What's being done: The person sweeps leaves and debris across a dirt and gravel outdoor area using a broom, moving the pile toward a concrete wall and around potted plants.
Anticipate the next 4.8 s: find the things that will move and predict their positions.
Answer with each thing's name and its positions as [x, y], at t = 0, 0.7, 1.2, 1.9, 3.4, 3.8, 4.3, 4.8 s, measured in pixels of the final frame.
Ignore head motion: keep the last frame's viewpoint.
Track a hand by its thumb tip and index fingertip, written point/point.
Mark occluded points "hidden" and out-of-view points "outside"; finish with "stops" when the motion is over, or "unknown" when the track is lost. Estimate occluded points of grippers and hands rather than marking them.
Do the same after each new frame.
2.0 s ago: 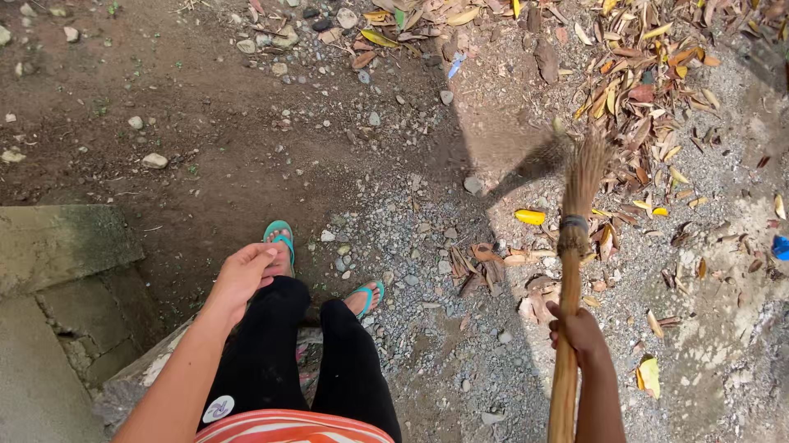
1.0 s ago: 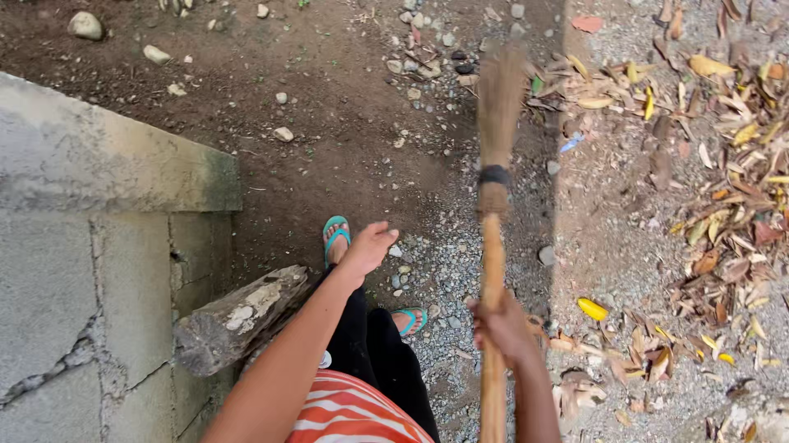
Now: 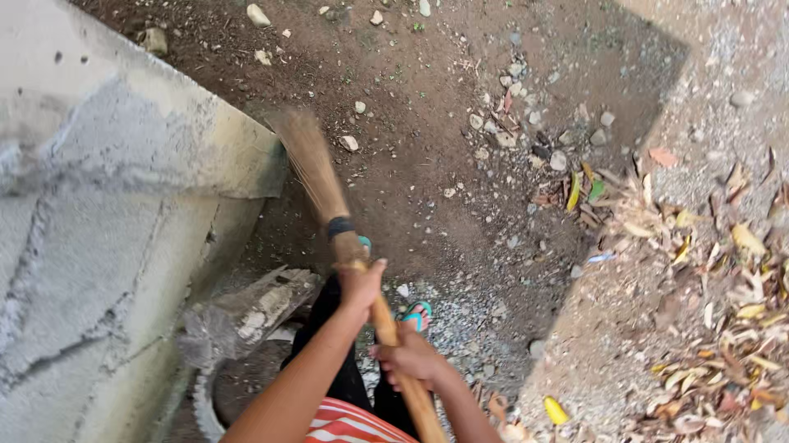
wooden-handled stick broom: [354, 261] [533, 218] [429, 167] [453, 155] outside outside [647, 368] [709, 265]
left hand: [381, 255]/[334, 258] [425, 230]/[423, 231] [336, 174]/[339, 174] [466, 169]/[454, 167] [536, 243]/[526, 241] [575, 255]/[564, 250] [527, 226]/[518, 228] [675, 357]/[649, 317]
right hand: [370, 351]/[389, 339] [527, 291]/[524, 293] [426, 219]/[431, 223] [438, 212]/[441, 214] outside [739, 363]/[725, 355] [606, 418]/[594, 421] [635, 355]/[619, 355]

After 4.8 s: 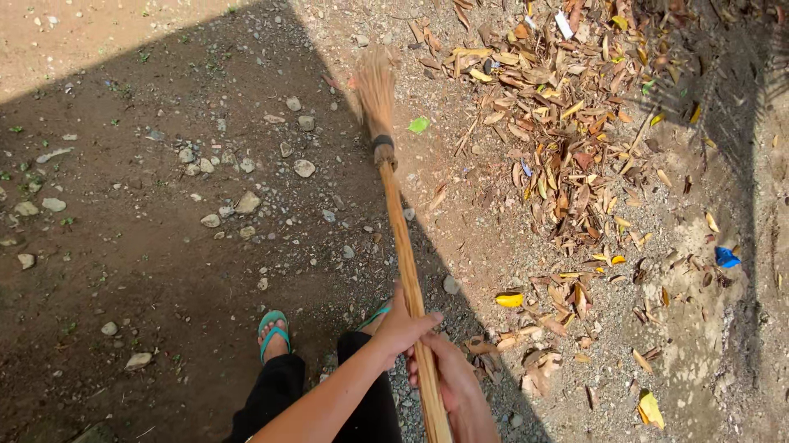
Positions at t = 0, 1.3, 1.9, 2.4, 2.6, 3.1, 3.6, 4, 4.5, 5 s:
wooden-handled stick broom: [394, 209] [377, 186] [306, 228] [363, 228] [272, 232] [310, 291] [208, 228] [418, 316] [291, 334] [452, 370]
left hand: [435, 310]/[409, 282] [424, 283]/[387, 241] [345, 370]/[311, 325] [383, 324]/[377, 309] [302, 344]/[316, 322] [92, 293]/[107, 298] [181, 271]/[191, 268] [155, 306]/[165, 299] [195, 353]/[205, 344] [194, 389]/[204, 378]
right hand: [422, 331]/[416, 342] [408, 332]/[416, 313] [343, 413]/[364, 381] outside [262, 406]/[292, 368] [290, 373]/[295, 383] [165, 352]/[192, 342] [383, 378]/[398, 377] outside/[304, 441] outside

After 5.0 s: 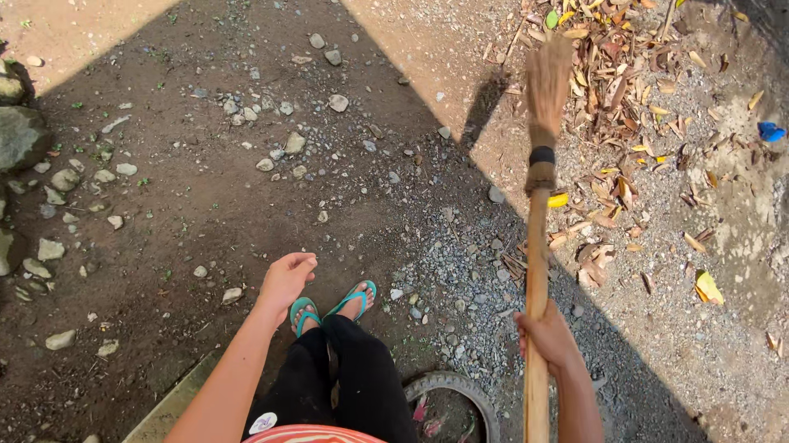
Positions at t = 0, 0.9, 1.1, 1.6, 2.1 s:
wooden-handled stick broom: [538, 215] [599, 232] [625, 333] [485, 270] [518, 333]
left hand: [313, 263]/[316, 260] [589, 254]/[566, 249] [597, 358]/[579, 362] [464, 274]/[444, 278] [513, 324]/[486, 337]
right hand: [514, 317]/[528, 312] [542, 355]/[554, 348] [583, 359]/[575, 354] [448, 258]/[446, 258] [485, 315]/[475, 311]

